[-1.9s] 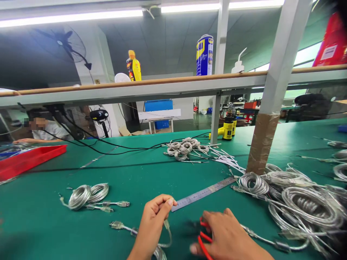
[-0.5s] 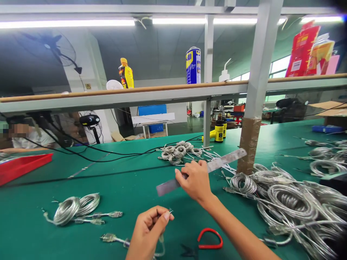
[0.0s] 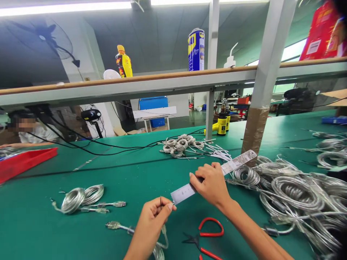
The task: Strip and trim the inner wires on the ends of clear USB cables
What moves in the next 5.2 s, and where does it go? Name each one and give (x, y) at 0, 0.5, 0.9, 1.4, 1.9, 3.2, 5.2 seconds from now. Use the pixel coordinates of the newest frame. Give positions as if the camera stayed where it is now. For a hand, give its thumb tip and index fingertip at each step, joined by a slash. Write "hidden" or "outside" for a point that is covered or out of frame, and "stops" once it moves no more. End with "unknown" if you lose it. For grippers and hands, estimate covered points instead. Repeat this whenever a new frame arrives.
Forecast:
steel ruler: (214, 177) (214, 178) (214, 177) (215, 176) (225, 173) (215, 177) (200, 199)
coiled clear USB cable: (155, 253) (156, 253) (157, 252) (158, 252) (156, 252) (158, 251) (68, 202)
left hand: (176, 200)/(176, 210) (177, 202)/(177, 212) (176, 203)/(178, 214) (177, 204)/(178, 216) (173, 196)/(168, 192) (178, 205)/(176, 215) (153, 228)/(157, 207)
right hand: (192, 172)/(199, 185) (191, 172)/(199, 187) (191, 172)/(199, 186) (191, 172)/(200, 186) (199, 166)/(205, 181) (193, 173)/(202, 187) (234, 177)/(232, 182)

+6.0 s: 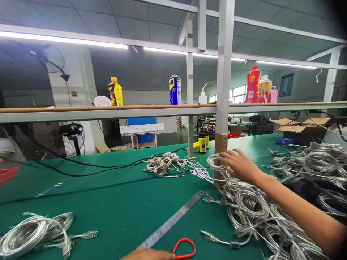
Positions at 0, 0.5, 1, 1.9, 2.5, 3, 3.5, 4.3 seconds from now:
coiled clear USB cable: (218, 162) (169, 166) (100, 227) outside outside outside stops
right hand: (229, 167)/(221, 164) (179, 177)/(179, 173) (127, 210)/(128, 224) (149, 214)/(145, 231) (160, 204)/(160, 213) (137, 234)/(135, 247) (148, 220)/(144, 214) (148, 215)/(146, 214)

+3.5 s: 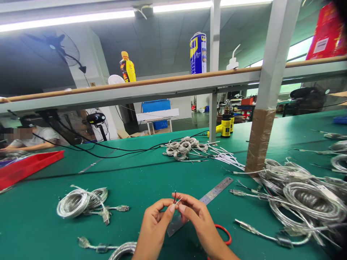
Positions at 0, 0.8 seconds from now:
left hand: (177, 203)/(180, 209) (176, 205)/(177, 216)

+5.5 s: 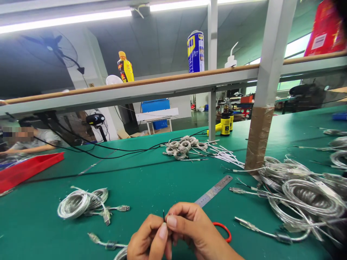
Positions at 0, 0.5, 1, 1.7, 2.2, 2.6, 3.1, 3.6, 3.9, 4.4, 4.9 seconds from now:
red-handled scissors: (222, 235) (222, 235) (222, 235) (222, 235) (222, 235) (222, 235) (222, 235) (206, 246) (208, 247) (202, 231) (198, 233)
coiled clear USB cable: (125, 255) (125, 255) (128, 254) (126, 255) (125, 254) (123, 255) (124, 254) (126, 253) (128, 253) (130, 252) (131, 252)
right hand: (169, 218)/(169, 226) (168, 218)/(169, 228) (174, 207)/(175, 210) (176, 202)/(175, 205) (165, 221)/(166, 218) (162, 238)/(167, 234) (162, 239)/(162, 248) (214, 239)/(203, 229) (221, 253)/(204, 231) (191, 225)/(199, 233) (182, 240)/(200, 239)

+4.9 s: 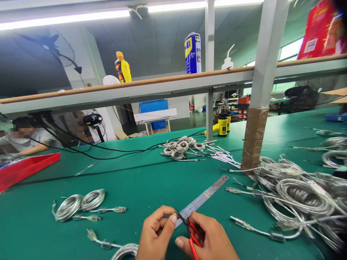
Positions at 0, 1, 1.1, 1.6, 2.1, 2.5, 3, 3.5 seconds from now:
red-handled scissors: (193, 233) (193, 233) (193, 233) (213, 243) (216, 250) stops
steel ruler: (199, 201) (199, 201) (199, 201) (199, 201) (200, 201) (199, 200) (203, 192) (203, 189)
coiled clear USB cable: (126, 253) (127, 253) (127, 253) (125, 253) (127, 251) outside outside outside
left hand: (177, 214)/(178, 222) (178, 213)/(178, 221) (178, 213)/(178, 222) (176, 209)/(179, 217) (180, 212)/(181, 220) (168, 206)/(168, 213) (172, 211)/(171, 219) (172, 208)/(171, 217)
right hand: (178, 240)/(195, 239) (177, 234)/(198, 239) (177, 232)/(198, 239) (224, 247)/(216, 236) (183, 226)/(179, 205) (174, 212)/(181, 212) (180, 190)/(189, 204) (180, 186)/(188, 200)

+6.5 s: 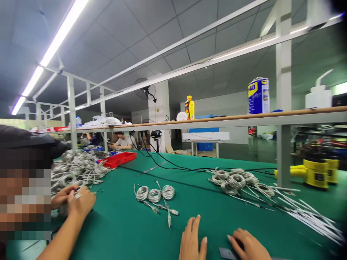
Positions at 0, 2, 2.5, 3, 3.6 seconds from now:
left hand: (201, 236)/(198, 215) (222, 259)/(227, 258) unknown

